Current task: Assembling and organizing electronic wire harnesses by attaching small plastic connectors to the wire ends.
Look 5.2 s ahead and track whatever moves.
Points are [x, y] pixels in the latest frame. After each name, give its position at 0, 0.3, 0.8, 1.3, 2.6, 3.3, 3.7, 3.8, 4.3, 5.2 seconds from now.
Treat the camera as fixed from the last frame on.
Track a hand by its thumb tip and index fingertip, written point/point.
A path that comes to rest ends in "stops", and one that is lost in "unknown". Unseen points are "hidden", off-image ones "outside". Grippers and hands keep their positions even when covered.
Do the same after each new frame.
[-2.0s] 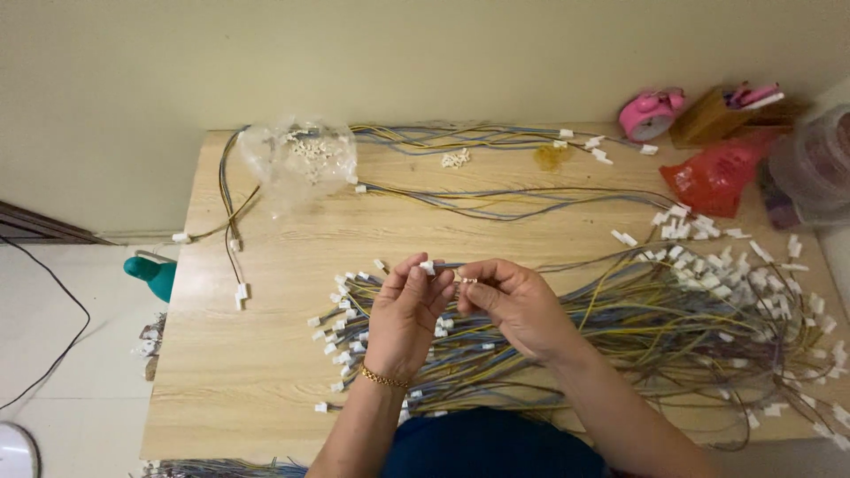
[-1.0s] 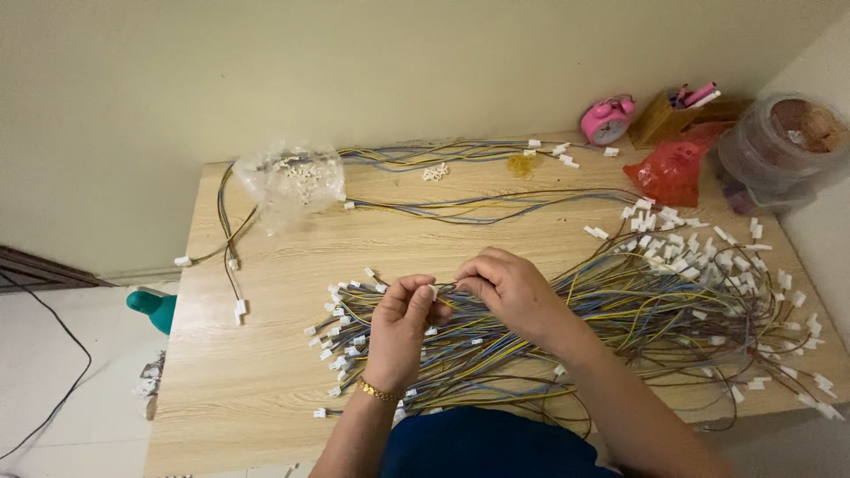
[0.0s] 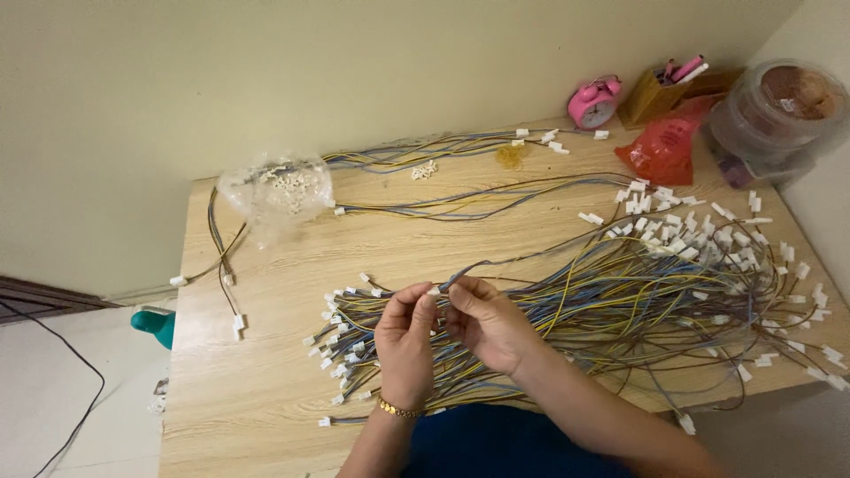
three-wire harness with white connectors: [534, 255] [531, 250] [524, 255] [524, 256] [508, 246] [472, 237] [466, 230] [465, 227] [471, 214] [490, 255]
small white plastic clip: hidden hidden hidden hidden hidden hidden hidden [423, 190] [423, 259] [411, 281]
left hand: [427, 299]/[429, 288] [427, 301]/[429, 290] [427, 304]/[428, 292] [428, 306]/[430, 295] [425, 304]/[426, 295] [376, 311]/[377, 306] [374, 305]/[376, 302] [374, 302]/[376, 298] [374, 259]/[376, 254] [399, 285]/[401, 274]
right hand: [456, 288]/[454, 287] [449, 297]/[444, 291] [448, 297]/[444, 287] [450, 299]/[443, 292] [436, 302]/[429, 298] [426, 193]/[427, 188] [421, 199]/[425, 194] [421, 200]/[426, 195] [426, 256]/[423, 260] [419, 281]/[412, 272]

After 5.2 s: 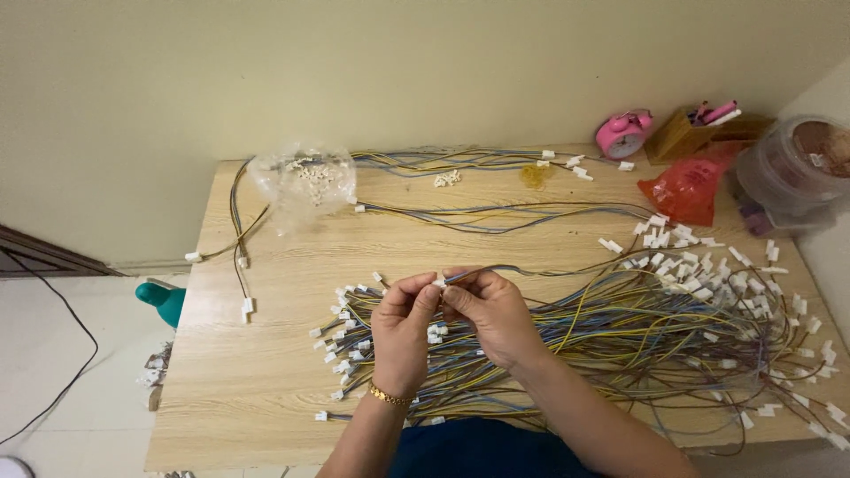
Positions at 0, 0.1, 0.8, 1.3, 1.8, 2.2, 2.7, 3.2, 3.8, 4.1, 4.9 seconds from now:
three-wire harness with white connectors: [551, 274] [551, 273] [554, 277] [551, 276] [588, 272] [543, 248] [521, 243] [505, 219] stops
left hand: [431, 290]/[434, 280] [431, 290]/[436, 280] [435, 290]/[438, 279] [428, 288]/[434, 279] [423, 274]/[428, 266] [324, 239]/[327, 238] [343, 247]/[345, 250] [336, 248]/[333, 244] [398, 382]/[396, 379] [418, 436]/[408, 416] [405, 421]/[399, 416]
right hand: [452, 289]/[446, 279] [453, 290]/[449, 285] [454, 287]/[447, 292] [455, 285]/[448, 291] [462, 282]/[481, 266] [668, 264]/[658, 261] [699, 229]/[706, 223] [623, 251]/[639, 228] [530, 416]/[528, 400] [520, 429]/[526, 406] [499, 379]/[499, 368]

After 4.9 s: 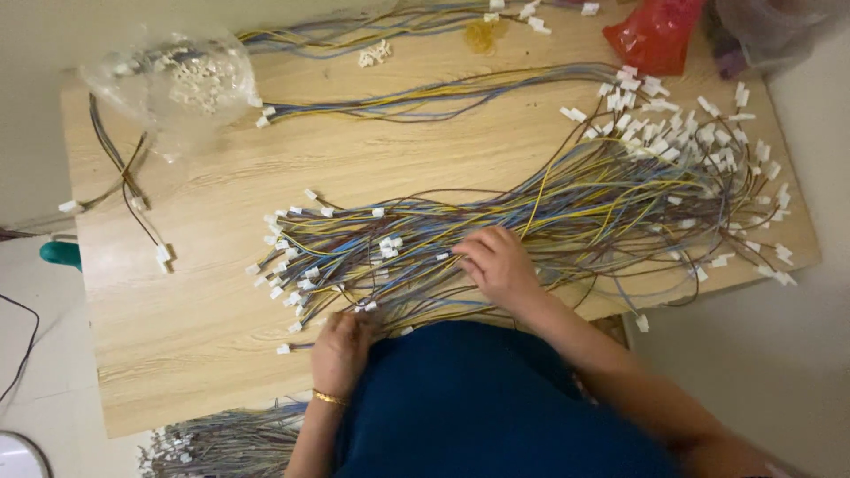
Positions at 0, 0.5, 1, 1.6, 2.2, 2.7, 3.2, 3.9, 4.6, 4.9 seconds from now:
three-wire harness with white connectors: hidden hidden [535, 242] [490, 287] [386, 263] [352, 265] [456, 163] [487, 192] [453, 186] [444, 169]
left hand: [371, 327]/[365, 323] [344, 291]/[332, 279] [402, 304]/[404, 292] [305, 343]/[302, 332] [82, 309]/[86, 320] unknown
right hand: [459, 269]/[457, 259] [475, 310]/[479, 301] [489, 261]/[486, 252] [468, 288]/[473, 251] [654, 230]/[648, 218] [634, 140]/[615, 162] outside [610, 132]/[606, 96] [377, 82]/[394, 76] [385, 80]/[395, 80]

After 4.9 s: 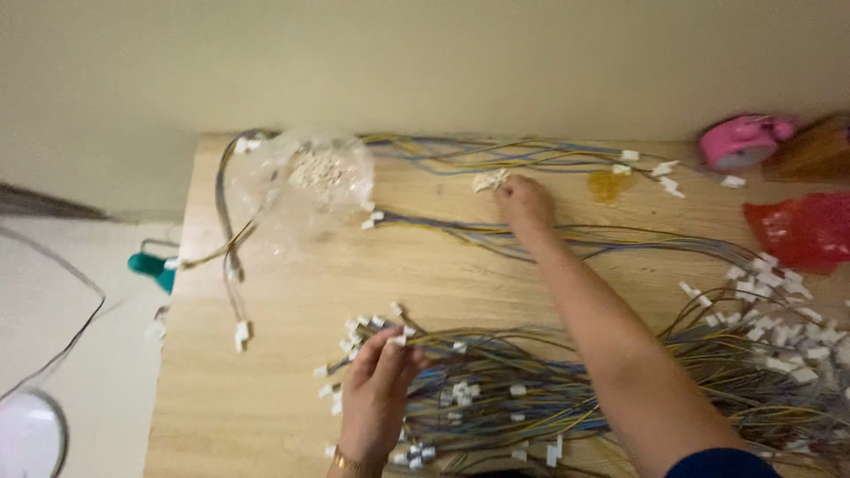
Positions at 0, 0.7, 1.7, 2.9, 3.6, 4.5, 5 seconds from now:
three-wire harness with white connectors: [551, 333] [628, 398] outside outside outside outside [628, 465]
small white plastic clip: [502, 190] [529, 319] [515, 454] [473, 429] [482, 426] [527, 422] [485, 411]
left hand: [391, 346]/[399, 334] [414, 372]/[419, 348] [408, 402]/[422, 400] [437, 422]/[440, 415] [433, 405]/[434, 399] [431, 392]/[437, 394] [454, 411]/[457, 397]
right hand: [496, 194]/[506, 195] [538, 331]/[536, 323] [525, 460]/[515, 443] [480, 445]/[476, 421] [489, 438]/[476, 418] [518, 441]/[511, 426] [492, 420]/[480, 407]

